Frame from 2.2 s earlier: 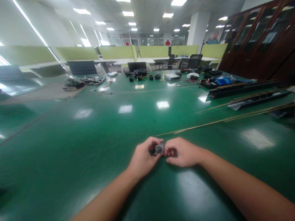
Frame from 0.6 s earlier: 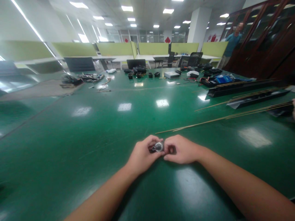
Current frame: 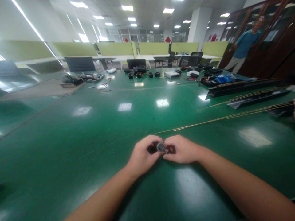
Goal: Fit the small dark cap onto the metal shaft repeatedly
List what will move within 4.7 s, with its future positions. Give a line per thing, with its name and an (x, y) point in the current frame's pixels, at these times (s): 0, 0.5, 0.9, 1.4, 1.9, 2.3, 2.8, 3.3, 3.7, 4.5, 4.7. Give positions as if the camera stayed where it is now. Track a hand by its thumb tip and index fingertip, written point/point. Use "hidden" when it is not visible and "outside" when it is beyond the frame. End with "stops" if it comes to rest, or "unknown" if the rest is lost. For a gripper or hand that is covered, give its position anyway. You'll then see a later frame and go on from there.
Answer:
metal shaft assembly with gray cylinder: (161, 147) (160, 143) (161, 143) (161, 145) (161, 145) (161, 145) (161, 144) (160, 144) (159, 143) (158, 141) (157, 141)
left hand: (162, 150)/(163, 144) (161, 148)/(162, 139) (160, 148)/(163, 139) (162, 148)/(164, 140) (162, 148)/(164, 141) (161, 148)/(163, 141) (161, 148)/(163, 141) (161, 147)/(162, 140) (159, 146)/(161, 138) (158, 146)/(159, 137) (157, 145)/(159, 137)
right hand: (166, 158)/(169, 155) (172, 144)/(165, 140) (168, 148)/(163, 142) (166, 149)/(164, 146) (167, 148)/(165, 146) (166, 149)/(165, 146) (166, 148)/(165, 146) (166, 147)/(166, 145) (166, 145)/(166, 144) (168, 143)/(168, 142) (169, 143)/(168, 142)

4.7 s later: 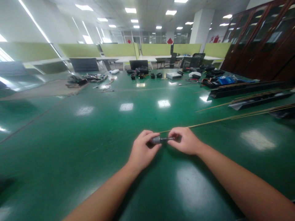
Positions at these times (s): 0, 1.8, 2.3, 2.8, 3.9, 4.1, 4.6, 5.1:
right hand: (170, 142)/(170, 141) (167, 146)/(167, 144) (166, 146)/(167, 144) (165, 146)/(165, 144) (164, 153)/(164, 150) stops

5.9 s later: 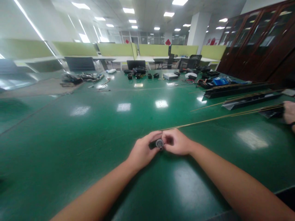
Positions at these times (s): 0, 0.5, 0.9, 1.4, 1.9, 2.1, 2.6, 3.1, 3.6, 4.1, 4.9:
metal shaft assembly with gray cylinder: (159, 144) (158, 144) (158, 142) (158, 142) (157, 138) (158, 138) (156, 137) (155, 141) (154, 138) (155, 139) (158, 140)
left hand: (160, 147)/(162, 134) (159, 145)/(160, 142) (160, 146)/(160, 140) (160, 145)/(160, 140) (159, 142)/(159, 134) (158, 142)/(160, 134) (157, 141)/(157, 134) (159, 144)/(155, 138) (159, 143)/(156, 135) (156, 141)/(155, 138) (160, 144)/(158, 136)
right hand: (165, 147)/(166, 146) (164, 149)/(164, 146) (162, 149)/(165, 145) (161, 148)/(165, 144) (163, 146)/(162, 143) (162, 146)/(161, 143) (163, 145)/(161, 140) (162, 147)/(154, 137) (160, 147)/(153, 135) (161, 145)/(157, 135) (162, 144)/(160, 140)

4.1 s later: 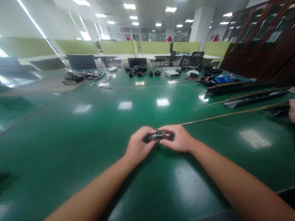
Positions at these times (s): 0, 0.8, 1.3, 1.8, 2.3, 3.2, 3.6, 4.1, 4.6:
right hand: (161, 143)/(158, 133) (163, 141)/(161, 138) (163, 141)/(161, 138) stops

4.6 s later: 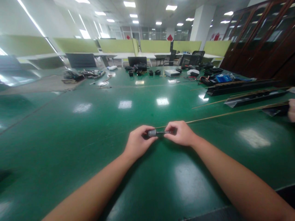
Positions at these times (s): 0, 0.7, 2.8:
left hand: (156, 137)/(155, 131) (156, 135)/(153, 129) (130, 161)/(135, 149)
right hand: (166, 136)/(167, 134) (167, 130)/(169, 129) (154, 147)/(160, 147)

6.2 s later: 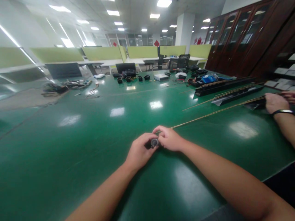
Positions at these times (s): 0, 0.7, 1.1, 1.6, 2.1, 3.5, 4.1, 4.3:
metal shaft assembly with gray cylinder: (154, 143) (154, 141) (153, 141) (151, 138) (149, 137) (149, 136) (148, 136) (149, 138)
left hand: (157, 146)/(158, 140) (156, 144)/(155, 138) (155, 144)/(155, 139) (153, 141)/(152, 136) (152, 142)/(150, 135) (153, 139)/(149, 134) (151, 139)/(147, 133) (153, 142)/(149, 137)

